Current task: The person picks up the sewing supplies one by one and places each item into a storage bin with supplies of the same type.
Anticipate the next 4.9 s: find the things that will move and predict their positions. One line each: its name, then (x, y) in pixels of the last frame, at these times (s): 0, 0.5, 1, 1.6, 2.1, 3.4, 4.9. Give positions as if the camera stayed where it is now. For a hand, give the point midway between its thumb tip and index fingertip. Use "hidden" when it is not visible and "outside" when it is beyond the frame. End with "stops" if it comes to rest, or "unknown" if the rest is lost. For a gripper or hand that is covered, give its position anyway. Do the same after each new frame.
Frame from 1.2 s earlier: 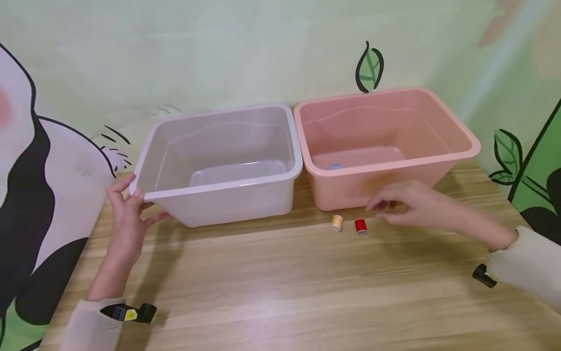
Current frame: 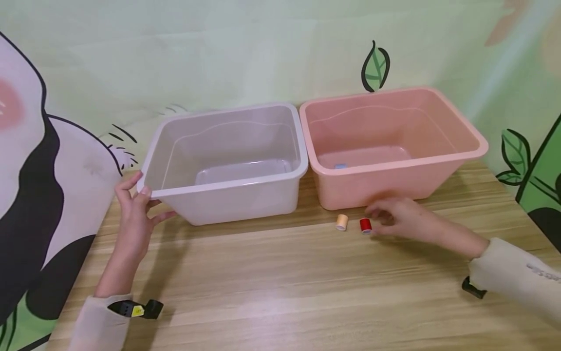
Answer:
red thread spool: (366, 225) (366, 225) (366, 225) (366, 224) (366, 221) (361, 209) (362, 198)
right hand: (358, 220) (358, 222) (358, 224) (358, 223) (359, 220) (356, 210) (358, 200)

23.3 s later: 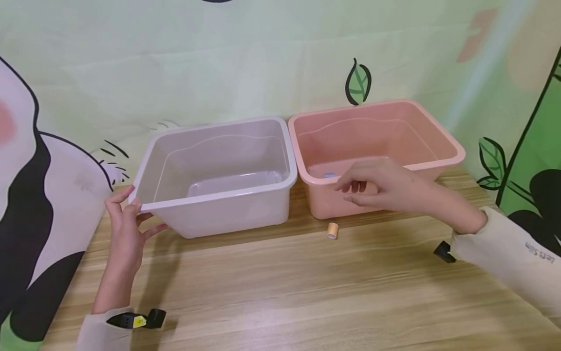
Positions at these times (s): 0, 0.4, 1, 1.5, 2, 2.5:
right hand: (336, 193) (339, 202) (341, 218) (342, 220) (340, 223) (338, 222)

